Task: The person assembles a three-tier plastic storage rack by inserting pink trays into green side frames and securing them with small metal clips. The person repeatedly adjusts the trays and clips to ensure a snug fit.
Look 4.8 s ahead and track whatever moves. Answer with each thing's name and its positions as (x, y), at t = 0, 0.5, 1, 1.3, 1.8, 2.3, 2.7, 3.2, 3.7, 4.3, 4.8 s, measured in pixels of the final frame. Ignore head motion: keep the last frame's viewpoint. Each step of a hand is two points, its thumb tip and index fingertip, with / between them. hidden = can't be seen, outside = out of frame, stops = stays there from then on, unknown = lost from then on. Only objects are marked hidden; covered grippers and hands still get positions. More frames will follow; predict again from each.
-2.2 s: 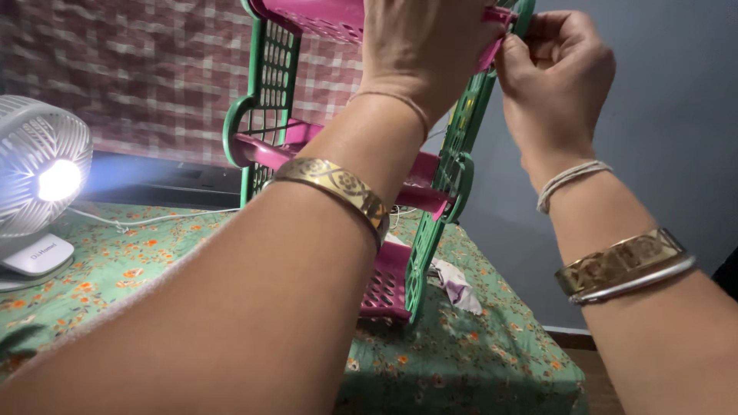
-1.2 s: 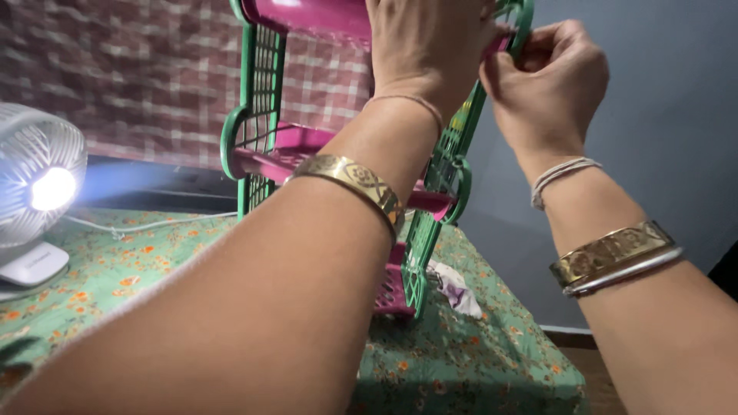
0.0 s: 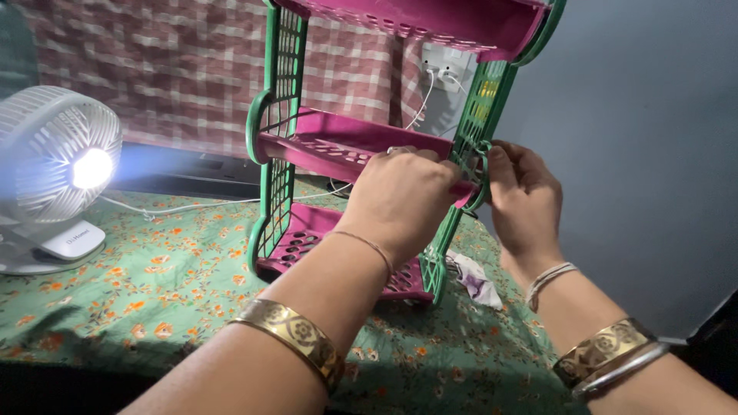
pink and green three-tier plastic rack: (369, 144) (370, 143) (359, 141) (360, 144) (357, 142) (357, 146) (362, 145) (403, 163) (397, 165) (400, 164) (360, 137)
left hand: (450, 190)/(447, 189) (445, 183)/(448, 188) (439, 177)/(439, 178) (442, 180)/(444, 177) (436, 180)/(441, 181) (438, 180)/(440, 181) (461, 183)/(441, 186) (416, 134)/(414, 111) (420, 141)/(417, 143) (425, 145)/(418, 141) (418, 140)/(413, 147)
right hand: (494, 151)/(489, 147) (471, 183)/(469, 175) (482, 191)/(481, 178) (467, 197)/(481, 180) (467, 184)/(481, 185) (465, 181)/(481, 190) (489, 189)/(486, 187) (462, 156)/(463, 137) (464, 165)/(457, 165) (456, 165)/(453, 169) (470, 195)/(468, 183)

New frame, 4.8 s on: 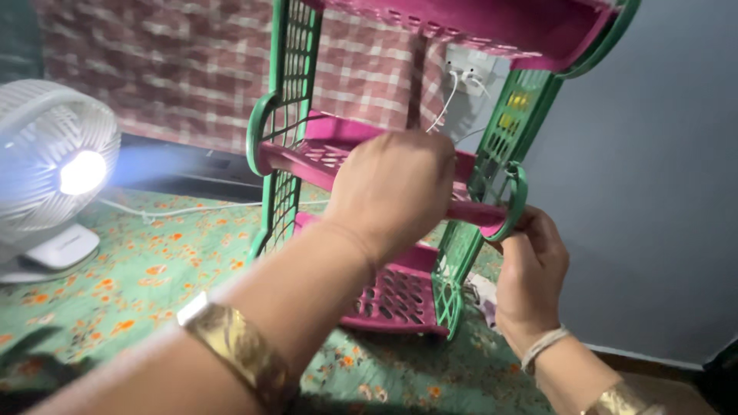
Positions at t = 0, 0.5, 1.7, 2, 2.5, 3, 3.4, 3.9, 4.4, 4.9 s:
pink and green three-tier plastic rack: (375, 156) (377, 180) (376, 172) (376, 168) (380, 164) (379, 169) (379, 173) (378, 173) (391, 171) (395, 175)
left hand: (447, 170)/(439, 177) (467, 212)/(426, 223) (459, 185)/(457, 193) (456, 183)/(461, 192) (444, 182)/(447, 192) (445, 183)/(451, 190) (449, 190)/(442, 189) (479, 196)/(474, 194) (484, 184)/(476, 207) (552, 263)/(517, 261)
right hand: (501, 230)/(499, 215) (471, 227)/(491, 220) (487, 205)/(471, 217) (485, 204)/(472, 210) (477, 202)/(467, 219) (478, 205)/(466, 222) (478, 205)/(475, 228) (485, 212)/(475, 220) (488, 236)/(484, 214) (479, 224)/(500, 215)

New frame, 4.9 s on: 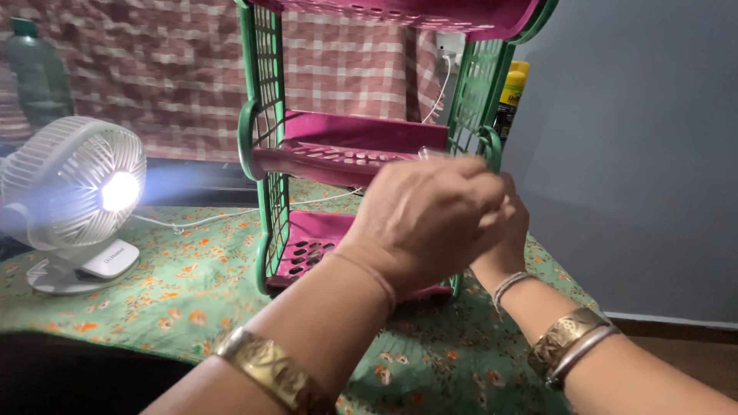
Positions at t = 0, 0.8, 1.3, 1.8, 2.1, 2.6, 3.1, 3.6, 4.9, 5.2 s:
pink and green three-tier plastic rack: (363, 152) (352, 154) (345, 154) (343, 154) (351, 149) (338, 145) (347, 142) (336, 146) (346, 129) (341, 137)
left hand: (503, 211)/(476, 215) (427, 190)/(431, 191) (431, 195)/(433, 193) (433, 189)/(436, 188) (435, 181)/(434, 181) (478, 66)/(460, 55) outside (478, 8)/outside (474, 142)/(469, 139) (479, 145)/(470, 147)
right hand: (455, 192)/(474, 182) (452, 196)/(465, 186) (445, 185)/(463, 186) (443, 178)/(464, 184) (447, 196)/(460, 190) (532, 34)/(545, 6) (525, 17)/(537, 9) (511, 38)/(551, 11) (485, 145)/(502, 127) (488, 153)/(508, 136)

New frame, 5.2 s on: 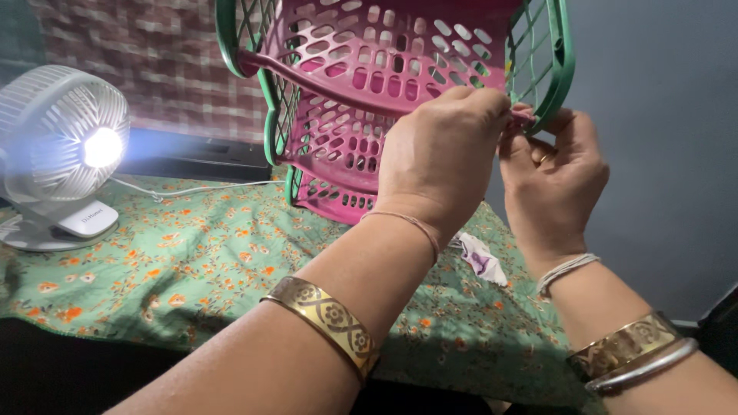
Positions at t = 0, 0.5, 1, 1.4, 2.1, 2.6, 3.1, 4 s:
pink and green three-tier plastic rack: (375, 106) (377, 113) (375, 109) (381, 108) (385, 112) (393, 113) (399, 104) (383, 111)
left hand: (505, 119)/(496, 122) (499, 123)/(492, 123) (497, 115)/(497, 112) (490, 117)/(504, 105) (484, 120)/(514, 104) (498, 107)/(519, 97) (473, 83)/(472, 82) outside
right hand: (508, 131)/(527, 116) (507, 132)/(519, 123) (509, 115)/(537, 113) (517, 109)/(532, 115) (516, 116)/(515, 115) (519, 111)/(517, 113) (522, 95)/(524, 96) (458, 1)/outside

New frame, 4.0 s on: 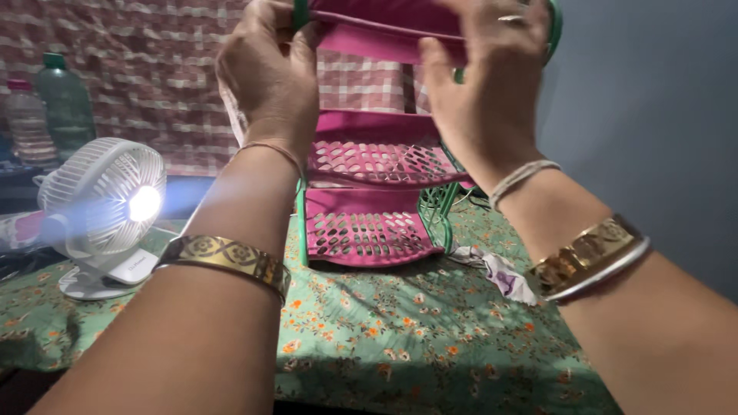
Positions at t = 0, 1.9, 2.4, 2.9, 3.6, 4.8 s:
pink and green three-tier plastic rack: (381, 144) (370, 154) (369, 154) (374, 149) (419, 132) (398, 136)
left hand: (309, 26)/(299, 18) (321, 45)/(317, 38) (304, 38)/(304, 23) (305, 37)/outside (293, 82)/(277, 46) (257, 96)/(232, 80)

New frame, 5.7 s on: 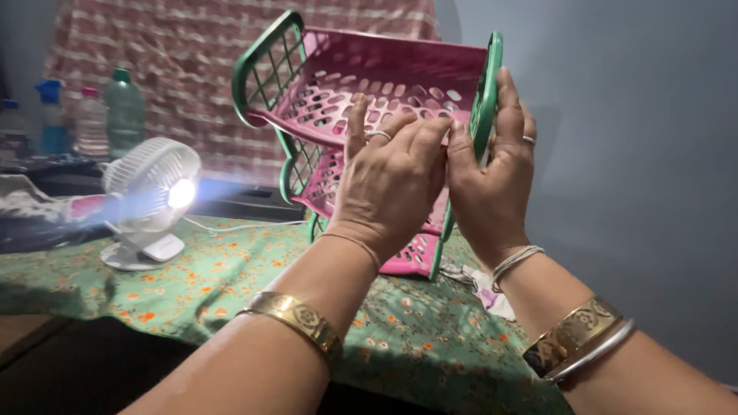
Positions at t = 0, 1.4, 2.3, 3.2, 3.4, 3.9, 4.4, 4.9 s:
pink and green three-tier plastic rack: (369, 150) (380, 173) (382, 166) (387, 155) (381, 155) (379, 160) (375, 162) (377, 170)
left hand: (442, 150)/(447, 123) (473, 146)/(448, 132) (441, 131)/(443, 123) (438, 110)/(455, 99) (465, 123)/(455, 112) (467, 128)/(473, 123) (465, 126)/(468, 125) (457, 158)/(412, 147)
right hand: (458, 127)/(502, 72) (482, 142)/(496, 133) (466, 145)/(488, 132) (474, 123)/(501, 102) (471, 128)/(496, 103) (468, 131)/(486, 119) (464, 138)/(481, 133) (470, 131)/(481, 134)

